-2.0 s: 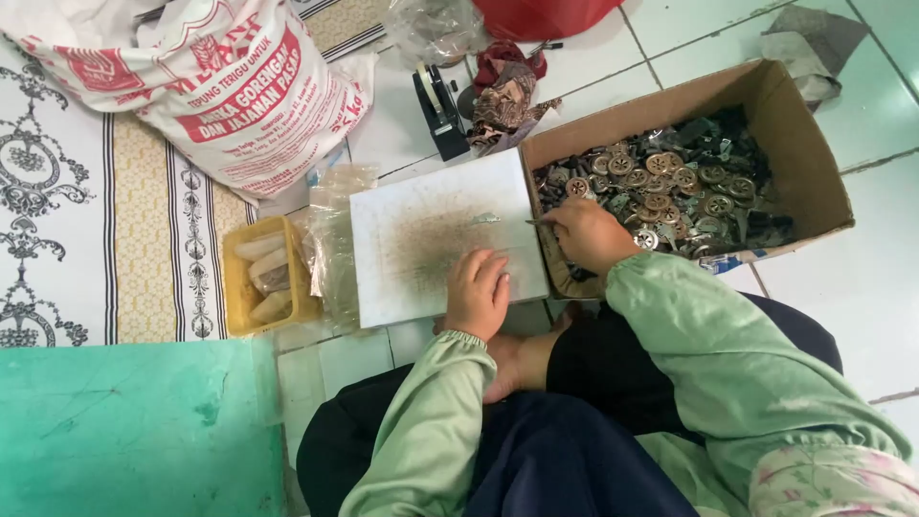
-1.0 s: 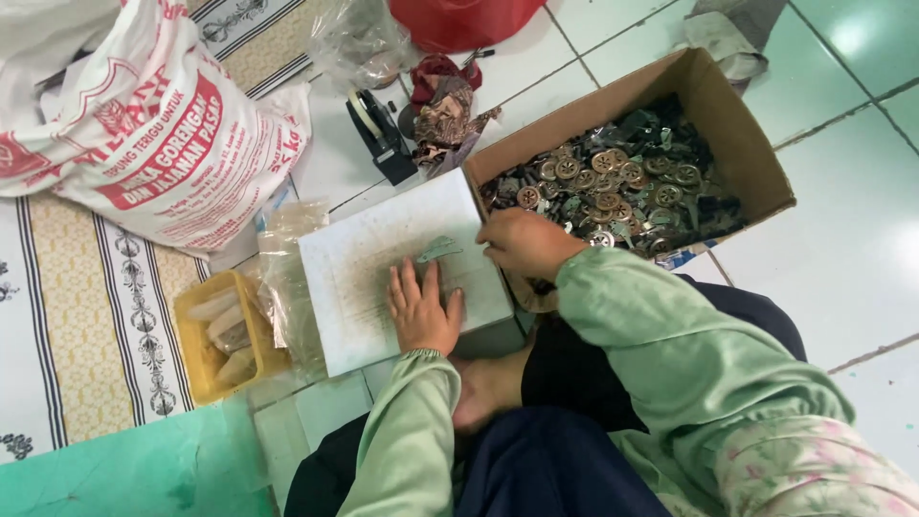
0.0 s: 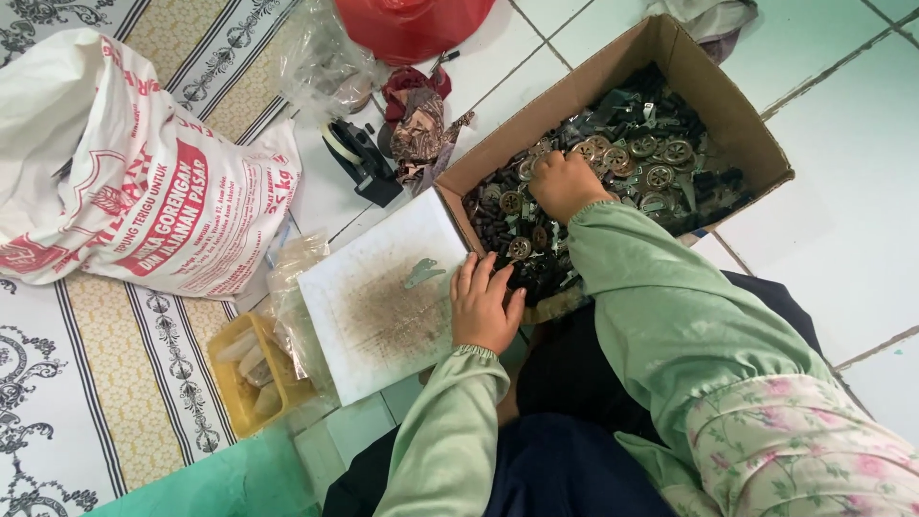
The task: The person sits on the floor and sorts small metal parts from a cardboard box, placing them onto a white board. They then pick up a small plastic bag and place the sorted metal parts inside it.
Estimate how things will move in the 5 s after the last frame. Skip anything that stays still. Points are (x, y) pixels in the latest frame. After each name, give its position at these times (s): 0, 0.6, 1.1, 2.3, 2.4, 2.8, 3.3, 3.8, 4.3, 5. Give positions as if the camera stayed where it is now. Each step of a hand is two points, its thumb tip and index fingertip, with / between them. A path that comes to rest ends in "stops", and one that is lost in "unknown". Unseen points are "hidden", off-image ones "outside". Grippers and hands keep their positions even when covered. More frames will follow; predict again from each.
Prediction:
flat silver metal plate: hidden hidden (440, 281) (419, 277) stops
left hand: (521, 288)/(509, 268) (518, 291)/(508, 273) (440, 310)/(433, 296) (439, 318)/(418, 298) stops
right hand: (547, 188)/(547, 185) (532, 194)/(532, 184) (462, 282)/(450, 272) (451, 256)/(450, 257) (482, 226)/(476, 222) (545, 188)/(540, 180) (545, 194)/(553, 176) (546, 185)/(551, 177) stops

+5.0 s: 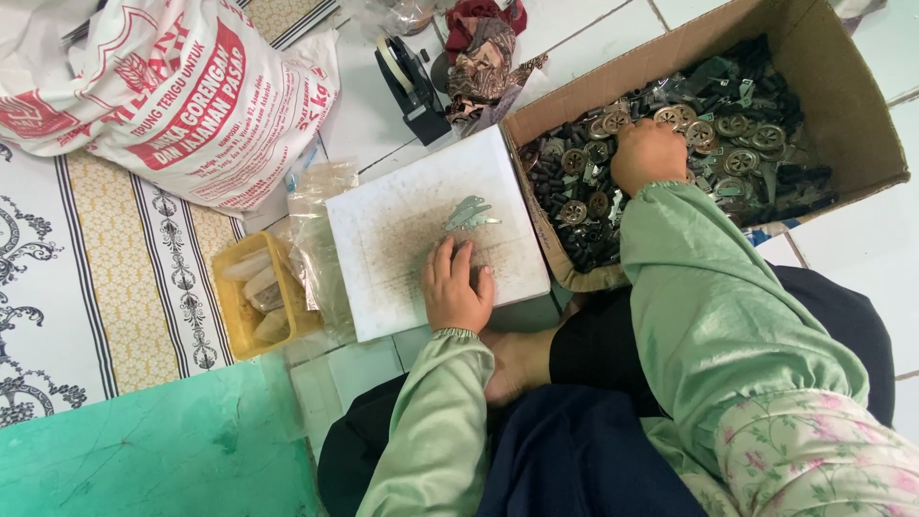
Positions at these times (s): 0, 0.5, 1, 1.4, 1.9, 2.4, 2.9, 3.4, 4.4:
flat silver metal plate: hidden hidden (584, 161) (495, 230) (482, 228) stops
left hand: (486, 269)/(470, 244) (485, 268)/(468, 243) (486, 265)/(475, 244) (495, 255)/(485, 231) (554, 247)/(551, 227) (599, 246)/(590, 232) (603, 240)/(596, 229) (601, 251)/(597, 237) (605, 248)/(600, 237)
right hand: (628, 148)/(633, 144) (628, 142)/(634, 139) (596, 181)/(591, 170) (509, 227)/(509, 221) (593, 172)/(584, 164) (642, 162)/(666, 144) (716, 112)/(740, 92) (618, 153)/(651, 125) (738, 133)/(727, 135)

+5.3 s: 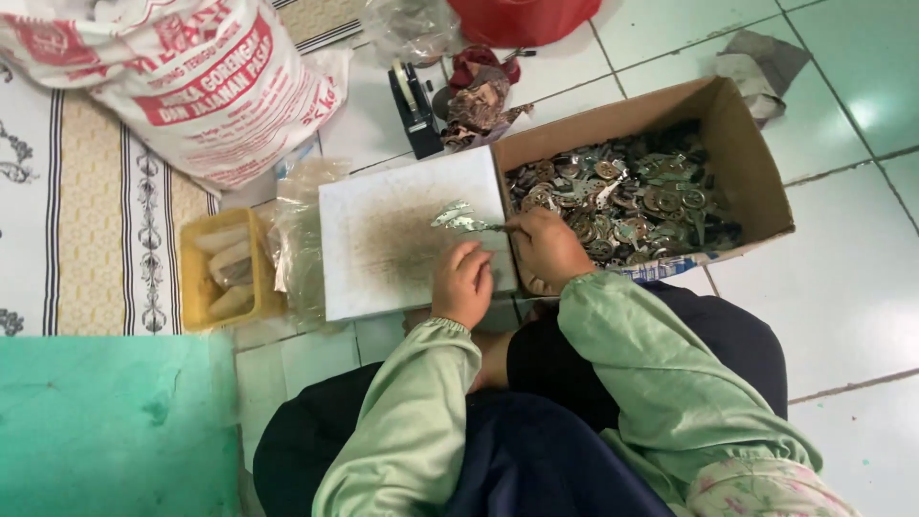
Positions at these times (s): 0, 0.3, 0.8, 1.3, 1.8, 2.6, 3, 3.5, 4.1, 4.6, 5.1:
flat silver metal plate: (497, 227) (445, 255) (455, 258) stops
flat silver metal plate: hidden hidden hidden hidden hidden hidden hidden hidden hidden (574, 184) (440, 272)
left hand: (485, 262)/(488, 255) (434, 274)/(431, 253) (447, 283)/(436, 257) (469, 278)/(461, 255) (553, 268)/(548, 257) (546, 264)/(546, 256) (546, 262)/(546, 256) (576, 251)/(574, 237) (587, 270)/(592, 243) (534, 264)/(540, 250) (445, 306)/(435, 282)
right hand: (518, 230)/(511, 219) (461, 252)/(458, 246) (502, 219)/(500, 211) (604, 202)/(607, 198) (619, 204)/(623, 201) (619, 196)/(616, 191) (640, 180)/(635, 171) (670, 184)/(666, 172) (646, 193)/(649, 190) (578, 190)/(578, 182) (456, 267)/(457, 265)

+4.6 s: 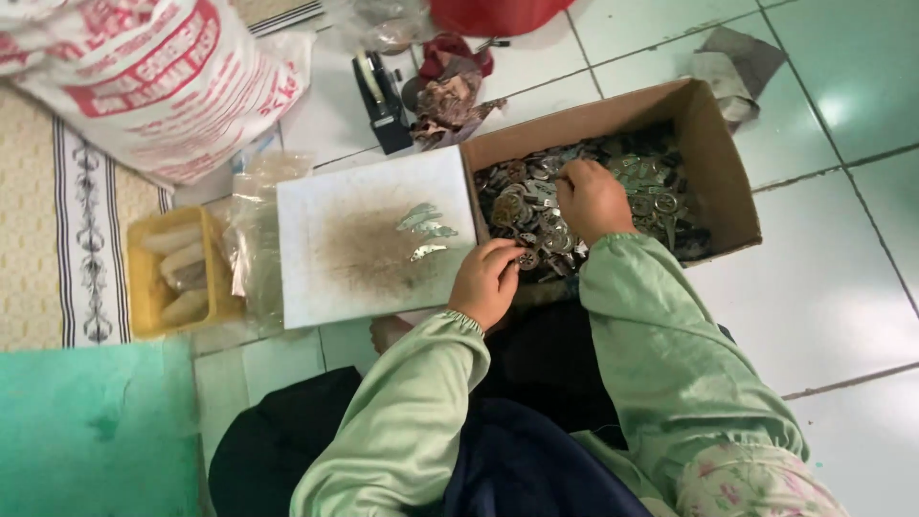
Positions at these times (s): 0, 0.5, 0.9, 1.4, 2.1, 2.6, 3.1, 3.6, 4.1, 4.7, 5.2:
flat silver metal plate: (557, 178) (416, 269) (431, 265) (431, 267) (431, 267) (431, 267) hidden hidden hidden hidden hidden
flat silver metal plate: hidden hidden hidden hidden (571, 211) (436, 276) (441, 265) stops
flat silver metal plate: hidden hidden hidden hidden hidden hidden hidden hidden hidden (551, 191) (454, 309)
left hand: (515, 262)/(521, 248) (422, 305)/(411, 280) (443, 297)/(437, 276) (550, 287)/(548, 278) (549, 277)/(557, 264) (434, 307)/(430, 286) (452, 308)/(440, 275) (446, 304)/(437, 273) (539, 281)/(534, 261) (517, 300)/(522, 287) (453, 313)/(454, 304)
right hand: (562, 185)/(561, 175) (433, 264)/(434, 263) (447, 266)/(450, 268) (639, 192)/(632, 180) (584, 208)/(579, 200) (454, 272)/(450, 263) (503, 215)/(503, 206) (539, 197)/(544, 186) (559, 200)/(559, 191) (549, 198)/(549, 191) (463, 305)/(462, 302)

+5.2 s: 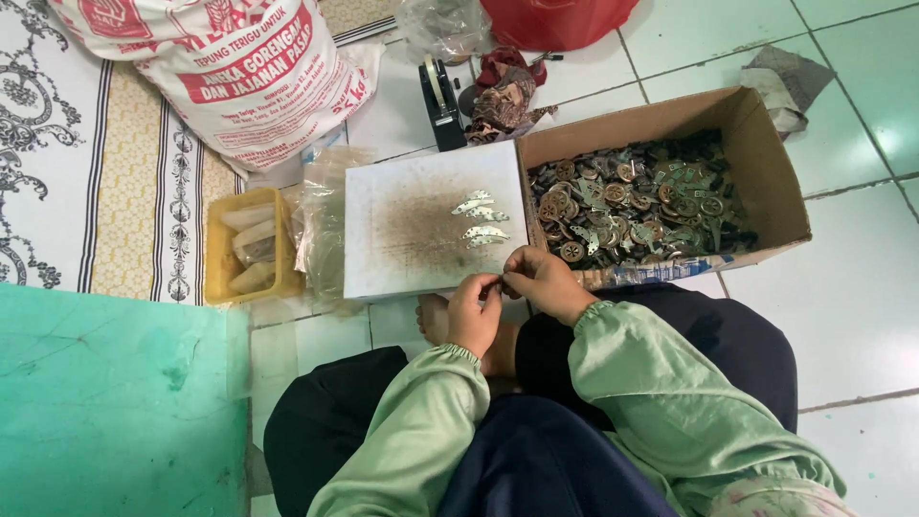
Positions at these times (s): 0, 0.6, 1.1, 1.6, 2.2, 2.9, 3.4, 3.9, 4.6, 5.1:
flat silver metal plate: (497, 281) (478, 235) stops
flat silver metal plate: hidden hidden hidden hidden hidden hidden hidden hidden (571, 283) (517, 338)
left hand: (496, 285)/(498, 277) (458, 232)/(462, 228) (513, 235)/(513, 228) (596, 277)/(597, 268) (590, 280)/(594, 270) (592, 277)/(594, 268) (589, 278)/(591, 271) (587, 282)/(591, 273) (558, 296)/(556, 277) (506, 342)/(505, 333)
right hand: (506, 277)/(505, 274) (536, 216)/(531, 207) (696, 179)/(695, 172) (685, 220)/(694, 217) (648, 203)/(642, 200) (671, 214)/(679, 205) (694, 202)/(688, 202) (656, 242)/(664, 251) (583, 260)/(580, 266) (514, 323)/(514, 312)

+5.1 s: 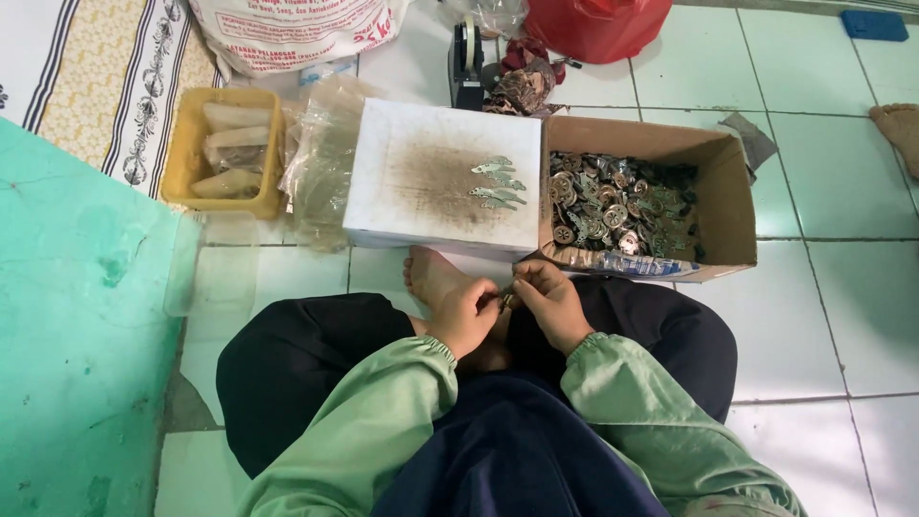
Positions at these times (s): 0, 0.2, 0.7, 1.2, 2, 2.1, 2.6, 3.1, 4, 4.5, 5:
flat silver metal plate: (507, 299) (498, 285) (492, 217) stops
left hand: (496, 301)/(497, 293) (484, 284)/(485, 280) (472, 229)/(474, 221) (477, 228)/(482, 216) (478, 225)/(483, 212) (478, 225)/(483, 212) (480, 226)/(484, 212) (482, 225)/(488, 213) (592, 288)/(601, 278) (597, 260)/(593, 249) (546, 205)/(543, 198)
right hand: (513, 282)/(514, 272) (510, 287)/(505, 276) (512, 213)/(504, 207) (506, 206)/(505, 203) (526, 195)/(517, 184) (524, 197)/(522, 179) (521, 206)/(519, 187) (521, 206)/(523, 188) (651, 243)/(650, 246) (637, 244)/(631, 244) (568, 222)/(559, 211)

